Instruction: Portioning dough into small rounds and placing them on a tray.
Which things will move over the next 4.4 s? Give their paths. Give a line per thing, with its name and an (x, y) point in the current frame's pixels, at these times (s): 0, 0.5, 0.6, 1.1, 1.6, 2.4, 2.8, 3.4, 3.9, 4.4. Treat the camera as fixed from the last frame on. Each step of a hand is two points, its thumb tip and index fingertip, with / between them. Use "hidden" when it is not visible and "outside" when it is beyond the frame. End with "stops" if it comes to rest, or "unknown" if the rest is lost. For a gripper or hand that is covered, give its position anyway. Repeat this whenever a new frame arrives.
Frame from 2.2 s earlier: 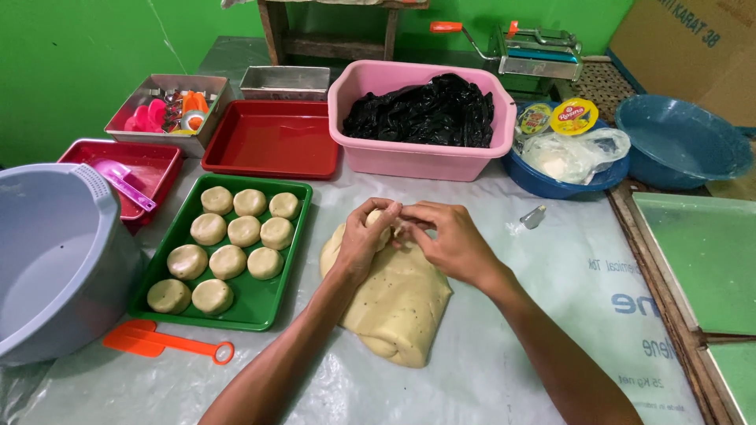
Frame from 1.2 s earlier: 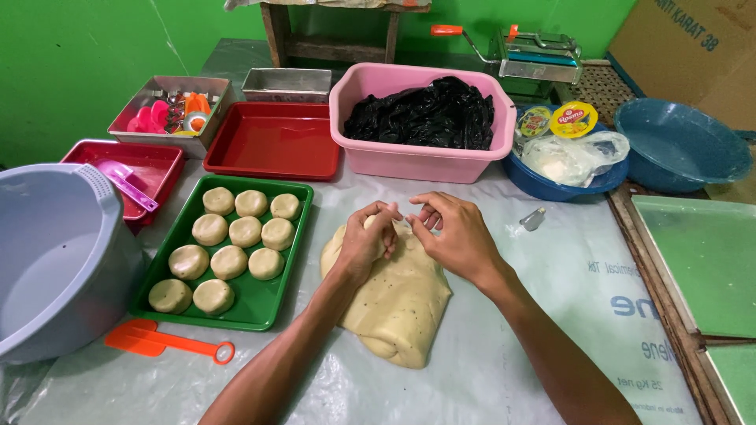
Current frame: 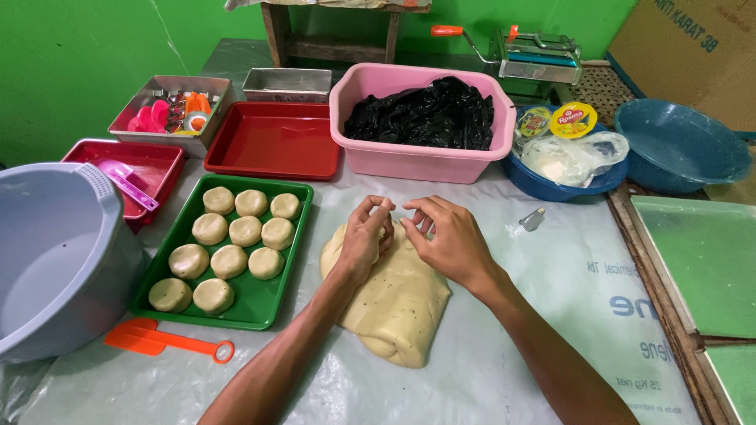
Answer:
small dough round: (378, 224) (376, 220) (375, 226) (379, 234) (385, 245) (411, 244) (414, 258) (419, 281) (465, 286) (460, 286)
left hand: (386, 203)/(392, 205) (390, 205)/(383, 206) (370, 195)/(381, 203) (367, 194)/(412, 188) (356, 194)/(402, 187) (392, 197)/(416, 216) (373, 205)/(429, 208) (377, 242)/(412, 197) (435, 322)/(458, 219) (467, 342)/(443, 208)
right hand: (404, 222)/(404, 209) (389, 226)/(390, 205) (383, 237)/(384, 207) (407, 213)/(408, 221) (362, 260)/(368, 225) (428, 278)/(420, 216) (422, 248)/(422, 224) (434, 258)/(439, 197) (506, 246)/(492, 171) (522, 252)/(489, 179)

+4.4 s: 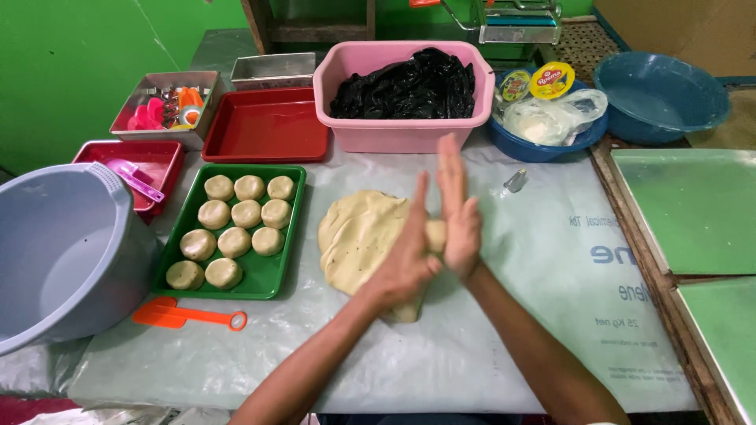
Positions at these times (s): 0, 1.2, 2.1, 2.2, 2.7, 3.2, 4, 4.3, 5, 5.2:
small dough round: (435, 235) (375, 233) (400, 212) (403, 211) (409, 222) (408, 226) (414, 217) (409, 215) (411, 223) (406, 221)
left hand: (437, 277)/(418, 170) (329, 187)/(324, 149) (404, 209)/(409, 211) (410, 213)/(411, 210) (416, 224)/(417, 219) (414, 229)/(406, 202) (426, 229)/(397, 190) (417, 224)/(393, 183) (422, 225)/(400, 186) (418, 222)/(394, 183)
right hand: (483, 197)/(457, 138) (376, 267)/(366, 203) (387, 232)/(390, 190) (389, 230)/(396, 193) (388, 236)/(388, 201) (388, 240)/(383, 203) (398, 225)/(398, 210) (392, 238)/(389, 197) (395, 234)/(396, 216) (391, 235)/(392, 210)

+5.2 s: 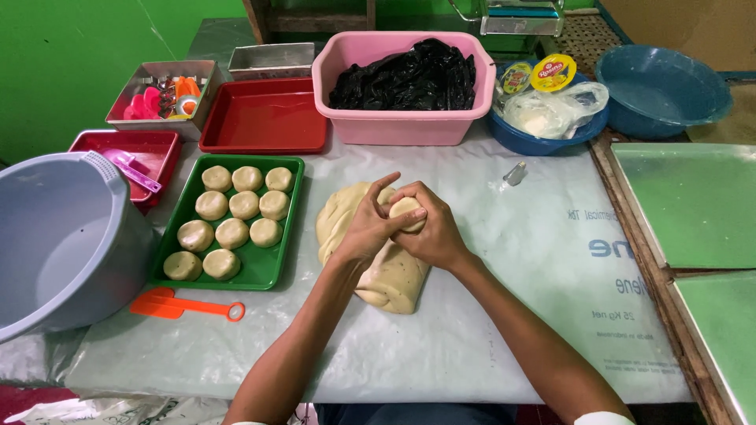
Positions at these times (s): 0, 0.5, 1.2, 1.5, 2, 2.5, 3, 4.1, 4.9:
small dough round: (406, 214) (402, 214) (411, 213) (418, 211) (411, 216) (410, 217) (406, 212) (393, 215) (391, 213)
left hand: (419, 215)/(395, 175) (410, 203)/(387, 176) (424, 222)/(400, 180) (414, 207)/(394, 183) (417, 206)/(400, 188) (422, 219)/(393, 186) (417, 212)/(392, 177) (416, 231)/(412, 225) (418, 229)/(408, 221)

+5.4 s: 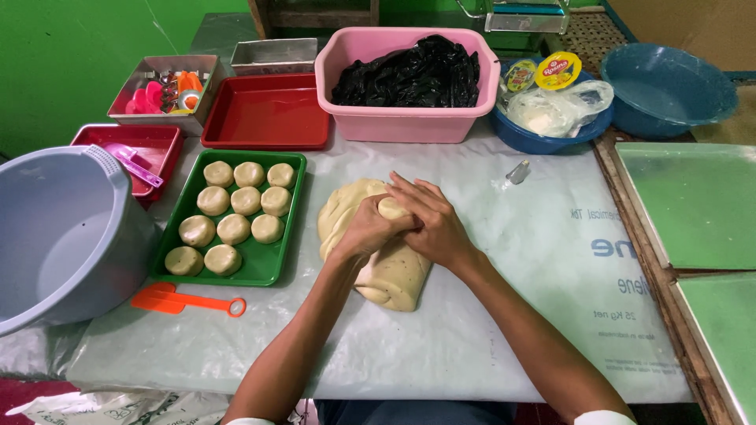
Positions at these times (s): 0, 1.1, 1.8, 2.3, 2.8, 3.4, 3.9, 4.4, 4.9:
small dough round: (393, 209) (404, 199) (415, 210) (405, 207) (398, 199) (406, 215) (408, 215) (414, 209) (420, 209)
left hand: (423, 223)/(414, 211) (405, 189)/(387, 178) (425, 224)/(398, 176) (414, 207)/(384, 174) (399, 186)/(376, 170) (415, 203)/(390, 175) (418, 201)/(393, 179) (426, 215)/(397, 178) (419, 203)/(397, 180)
right hand: (389, 219)/(386, 188) (387, 218)/(403, 187) (394, 223)/(397, 204) (392, 225)/(394, 187) (390, 217)/(395, 185) (387, 228)/(387, 198) (386, 226)/(391, 205) (393, 221)/(395, 187) (397, 221)/(400, 201)

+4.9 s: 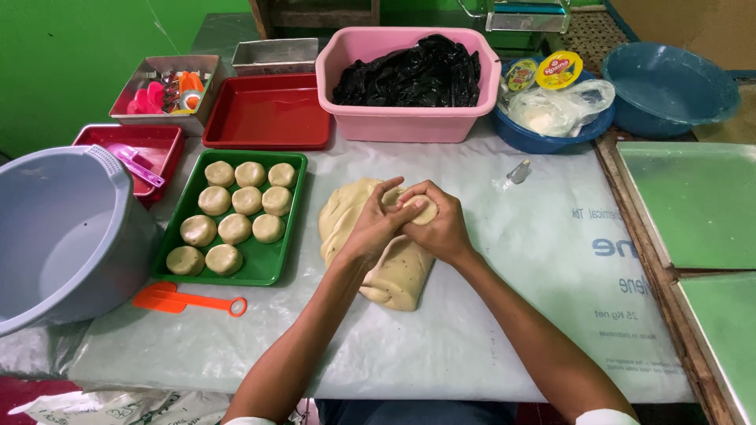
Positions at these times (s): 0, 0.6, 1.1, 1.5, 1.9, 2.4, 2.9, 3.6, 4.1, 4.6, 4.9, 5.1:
small dough round: (421, 209) (404, 207) (430, 173) (369, 181) (278, 230) (255, 267) (257, 270) (267, 258) (267, 258) (259, 278) (270, 262) (268, 249)
green tray of dough rounds: (233, 216) (233, 216) (233, 216) (233, 216) (233, 216) (233, 216) (233, 216) (233, 216) (241, 220) (255, 238) (288, 216) (295, 198)
left hand: (420, 202)/(397, 179) (423, 217)/(397, 179) (398, 184)/(388, 181) (411, 208)/(408, 194) (352, 229)/(390, 188) (419, 218)/(399, 191) (419, 216)/(402, 191) (341, 244)/(339, 252) (229, 279)/(201, 282) (213, 290)/(201, 282) (224, 262)/(211, 245) (209, 245)/(214, 229)
right hand: (398, 221)/(400, 201) (395, 227)/(391, 186) (417, 182)/(431, 139) (363, 210)/(354, 161) (282, 251)/(260, 223) (269, 271)/(250, 263) (261, 282)/(254, 259) (283, 156)/(286, 150) (276, 147)/(304, 164) (277, 150)/(312, 169) (330, 145)/(330, 174) (348, 142)/(344, 173)

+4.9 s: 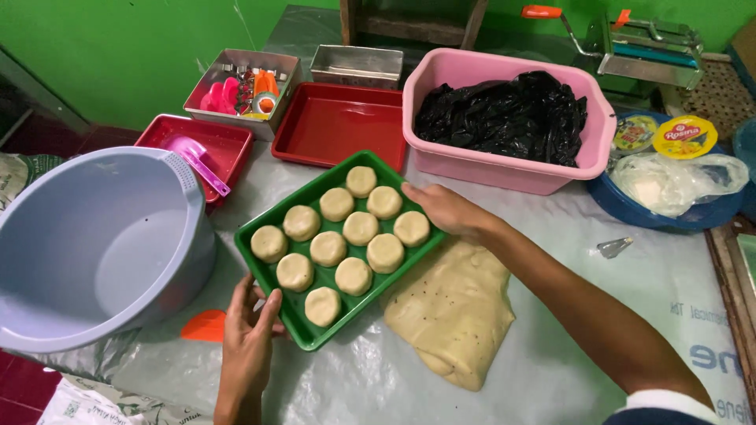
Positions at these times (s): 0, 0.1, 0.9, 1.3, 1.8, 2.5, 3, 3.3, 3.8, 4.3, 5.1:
small dough round: (323, 306) (323, 292) (332, 275) (329, 274) (298, 259) (280, 226) (284, 189) (288, 158) (292, 145) stops
green tray of dough rounds: (343, 247) (356, 234) (375, 223) (374, 222) (345, 208) (330, 188) (332, 173) (335, 149) (337, 129) (334, 127) (337, 133)
empty dark red tray: (343, 128) (343, 128) (343, 128) (337, 129) (322, 145) (305, 263) (301, 263) (294, 265) (300, 267) (304, 264) (302, 233)
left hand: (275, 294)/(263, 269) (263, 274)/(269, 253) (340, 226)/(337, 202) (344, 257)/(340, 237) (353, 236)/(343, 211) (316, 320)/(329, 297) (317, 332)/(334, 302) (313, 330)/(332, 314) (313, 328)/(330, 310) (315, 324)/(330, 303) (317, 307)/(326, 292)
right hand: (406, 188)/(398, 214) (428, 188)/(413, 217) (450, 182)/(439, 219) (450, 185)/(434, 219) (429, 182)/(418, 215) (410, 175)/(398, 202) (403, 165)/(396, 189) (402, 150)/(397, 176) (395, 131)/(399, 152) (386, 133)/(386, 158) (432, 200)/(431, 198)

